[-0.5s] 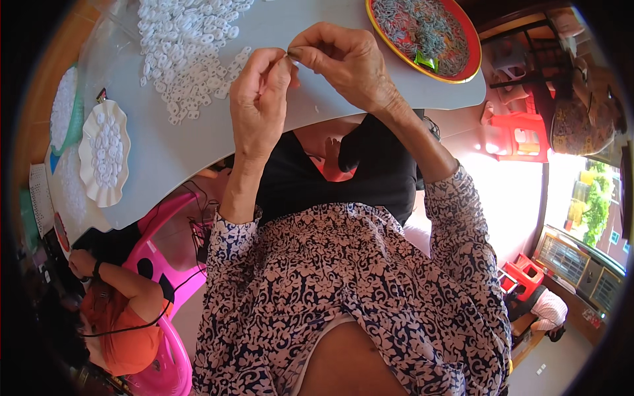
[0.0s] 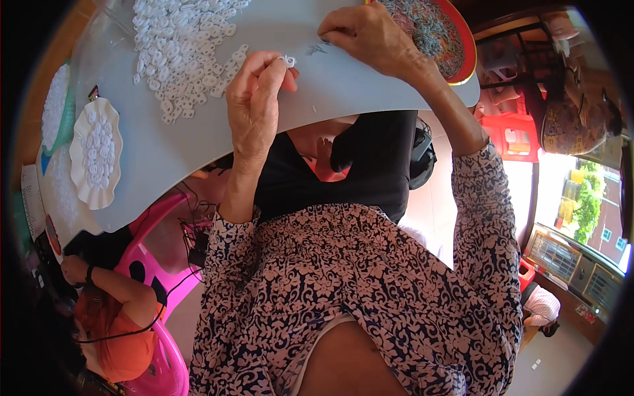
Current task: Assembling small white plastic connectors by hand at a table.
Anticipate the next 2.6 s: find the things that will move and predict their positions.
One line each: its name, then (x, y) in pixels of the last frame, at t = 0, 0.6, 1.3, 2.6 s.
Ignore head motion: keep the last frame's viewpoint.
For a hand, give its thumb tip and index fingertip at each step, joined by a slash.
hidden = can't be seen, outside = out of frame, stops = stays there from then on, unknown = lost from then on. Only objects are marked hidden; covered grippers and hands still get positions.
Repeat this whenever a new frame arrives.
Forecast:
small white plastic connector: (289, 61) (293, 61) (305, 75) (313, 77)
left hand: (279, 64)/(289, 64) (289, 66)/(296, 70) (296, 71)/(299, 75) (307, 74)/(305, 82)
right hand: (330, 32)/(329, 30) (324, 37)/(326, 36) (313, 61)/(306, 57) (318, 63)/(312, 66)

